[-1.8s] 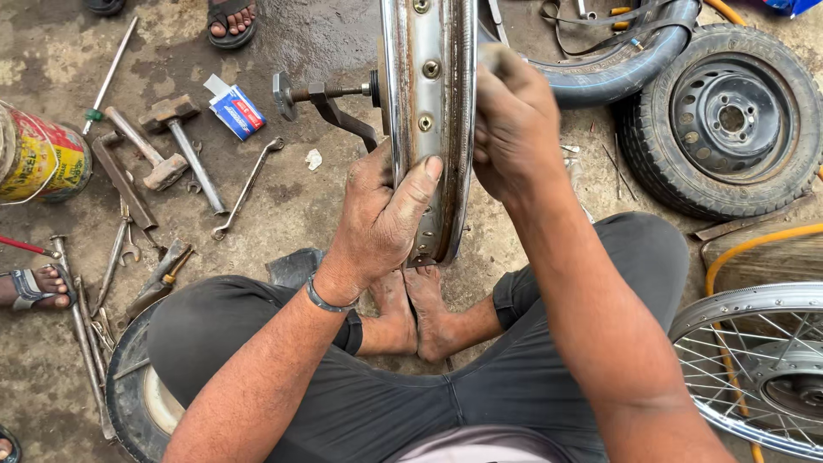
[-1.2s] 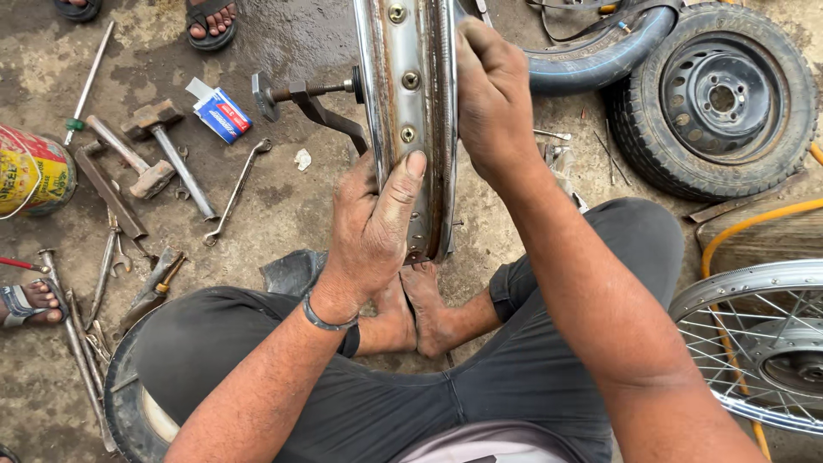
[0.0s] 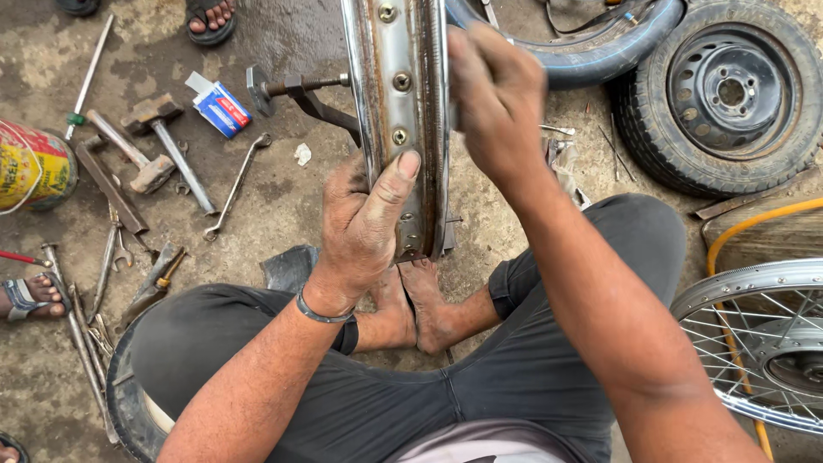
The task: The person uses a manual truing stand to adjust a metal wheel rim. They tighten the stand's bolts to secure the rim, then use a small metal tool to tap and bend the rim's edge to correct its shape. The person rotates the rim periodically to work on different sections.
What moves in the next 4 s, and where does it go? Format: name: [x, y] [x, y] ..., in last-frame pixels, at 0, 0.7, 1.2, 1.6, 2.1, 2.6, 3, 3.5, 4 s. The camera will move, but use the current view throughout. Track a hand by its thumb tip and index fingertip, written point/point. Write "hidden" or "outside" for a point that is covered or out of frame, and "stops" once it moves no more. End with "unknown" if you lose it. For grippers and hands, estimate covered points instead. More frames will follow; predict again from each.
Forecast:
rusty spoked wheel rim: [399, 109] [401, 122] [415, 115] [410, 119] [417, 124] [410, 128] [410, 136] [378, 108] [367, 93]
small metal spoke wrench: hidden [470, 173] [489, 130] [471, 203] [472, 165] [474, 125] [461, 143] [447, 161] [458, 217]
left hand: [410, 165]/[425, 165] [407, 161]/[406, 195] [417, 149]/[418, 183] [414, 142]/[417, 176] [419, 152]/[419, 183] [413, 162]/[416, 192] [406, 114]/[408, 152] [402, 156]/[388, 167] [368, 135]/[344, 150]
right hand: [463, 42]/[458, 86] [495, 154]/[500, 194] [484, 177]/[522, 133] [450, 205]/[486, 223] [471, 155]/[499, 184] [481, 161]/[485, 130] [463, 192]/[470, 223] [472, 182]/[488, 195] [446, 223]/[460, 205]

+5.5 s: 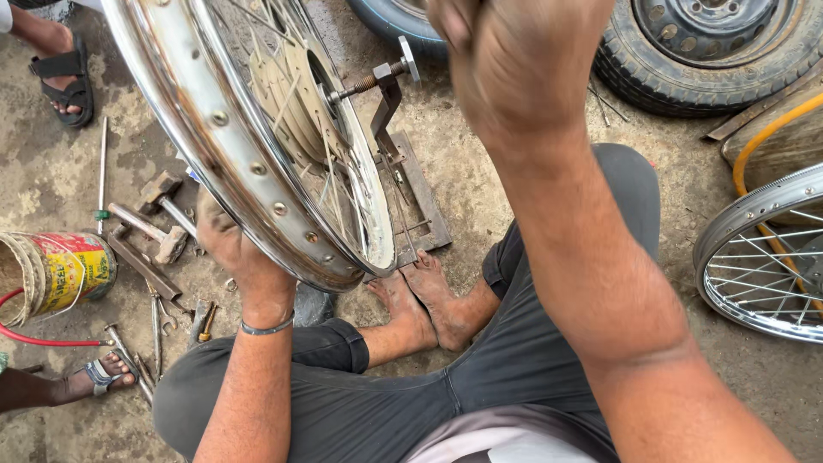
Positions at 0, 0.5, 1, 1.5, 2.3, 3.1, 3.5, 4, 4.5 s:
rusty spoked wheel rim: [257, 129] [246, 128] [259, 145] [241, 154] stops
small metal spoke wrench: hidden [465, 105] [482, 99] [717, 100] hidden [682, 206] [584, 197] [707, 210] [689, 127]
old wheel spoke: hidden [406, 59] [432, 65] [455, 95] [476, 123] stops
crumpled plastic bag of spokes: [544, 128] [544, 128] [544, 128] [544, 128] [557, 125] [542, 167] [525, 183] stops
left hand: [256, 199]/[258, 195] [322, 184]/[297, 148] [348, 199]/[315, 154] [293, 255]/[215, 230] [400, 284]/[373, 251] [533, 196]/[539, 176] [503, 232]/[500, 204] [495, 231]/[487, 194] [492, 231]/[491, 209]
right hand: outside [435, 119]/[439, 111] [451, 94]/[450, 96] [667, 82]/[664, 79] [555, 152]/[568, 147] [623, 167]/[632, 154] [522, 211]/[546, 161] [630, 176]/[658, 159] [620, 117]/[627, 135]

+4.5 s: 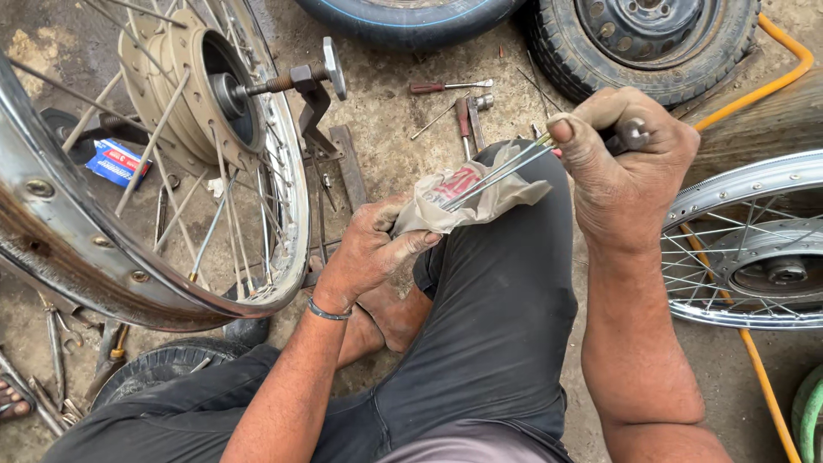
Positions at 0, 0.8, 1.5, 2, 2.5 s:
small metal spoke wrench: [626, 136] [502, 122] [430, 189] [429, 191] [467, 150]
crumpled plastic bag of spokes: [463, 197] [393, 170] [331, 235] stops
shiny new spoke: [499, 172] [454, 146] [395, 175] [394, 183] hidden
shiny new spoke: [495, 167] [429, 141] stops
left hand: [439, 240]/[438, 217] [399, 166]/[386, 155] [384, 130]/[387, 114] [357, 132]/[371, 118] [403, 185]/[405, 195]
right hand: [557, 125]/[567, 143] [472, 106]/[484, 115] [408, 196]/[406, 196] [398, 210]/[417, 217] [441, 150]/[442, 134]

